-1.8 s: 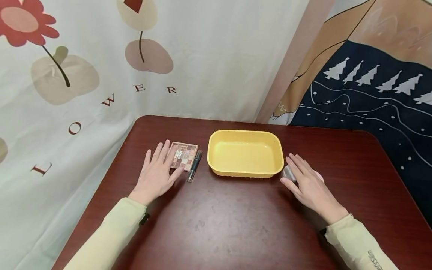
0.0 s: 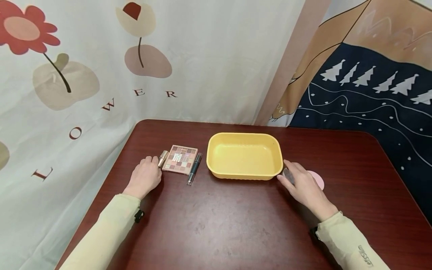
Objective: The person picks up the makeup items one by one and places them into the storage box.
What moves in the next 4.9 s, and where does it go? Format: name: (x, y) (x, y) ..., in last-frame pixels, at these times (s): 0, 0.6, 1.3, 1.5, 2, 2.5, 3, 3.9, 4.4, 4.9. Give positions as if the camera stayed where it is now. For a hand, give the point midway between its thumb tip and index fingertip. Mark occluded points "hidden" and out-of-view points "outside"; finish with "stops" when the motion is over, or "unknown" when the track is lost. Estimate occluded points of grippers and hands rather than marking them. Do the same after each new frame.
small rose-gold lipstick tube: (163, 159) (163, 159) (160, 158) (160, 158) (163, 157) (169, 155) (176, 153) (197, 153) (209, 153) (215, 155)
left hand: (149, 166) (149, 167) (147, 166) (146, 166) (149, 167) (155, 167) (165, 164) (185, 162) (197, 165) (204, 165)

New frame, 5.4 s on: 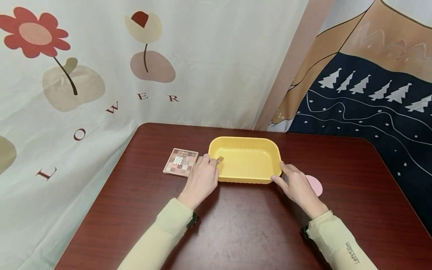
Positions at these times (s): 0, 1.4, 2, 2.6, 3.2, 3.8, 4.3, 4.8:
left hand: (209, 168) (211, 168) (213, 165) (211, 167) (211, 165) (205, 158) (191, 161) (185, 166)

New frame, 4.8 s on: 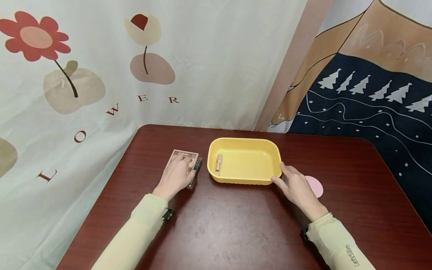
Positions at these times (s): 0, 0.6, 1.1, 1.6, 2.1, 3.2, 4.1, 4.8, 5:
dark green makeup pen: (195, 173) (195, 173) (195, 173) (196, 175) (199, 175) (199, 176) (199, 162) (205, 158) (210, 157)
left hand: (185, 167) (182, 173) (182, 174) (182, 174) (189, 178) (189, 180) (188, 172) (195, 168) (199, 167)

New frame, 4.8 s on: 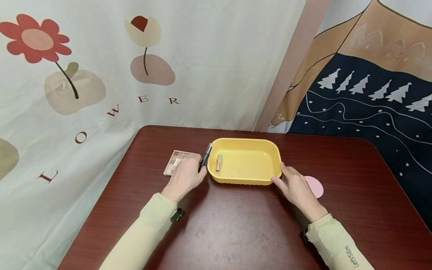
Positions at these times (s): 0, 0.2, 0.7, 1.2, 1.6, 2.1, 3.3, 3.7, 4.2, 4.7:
dark green makeup pen: (205, 158) (209, 157) (217, 156) (221, 153) (223, 153) (227, 158) (227, 156) hidden hidden hidden
left hand: (195, 168) (198, 167) (209, 166) (211, 164) (215, 161) (219, 164) (219, 166) (220, 167) (220, 161) (221, 161)

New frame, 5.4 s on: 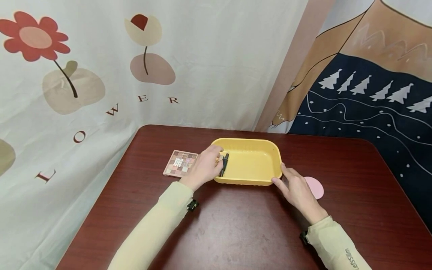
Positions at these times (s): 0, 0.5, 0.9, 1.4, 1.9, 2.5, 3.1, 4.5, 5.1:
square eyeshadow palette: (180, 164) (180, 164) (180, 164) (180, 164) (180, 164) (183, 163) (184, 164) (188, 163) (189, 161)
left hand: (216, 156) (210, 155) (203, 157) (195, 159) (188, 160) (183, 164) (183, 163) (184, 163) (186, 162)

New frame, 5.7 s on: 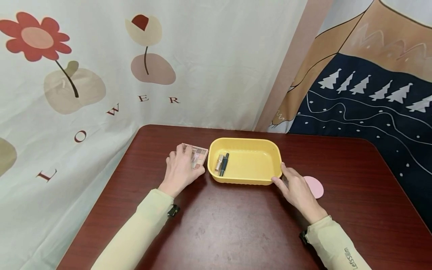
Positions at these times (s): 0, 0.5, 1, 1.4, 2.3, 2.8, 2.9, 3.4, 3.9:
square eyeshadow palette: (193, 157) (196, 154) (201, 155) (208, 155) (219, 156) (226, 157) (227, 157) (230, 158) (234, 158)
left hand: (189, 159) (195, 157) (199, 158) (204, 158) (214, 158) (221, 158) (222, 158) (227, 159) (230, 159)

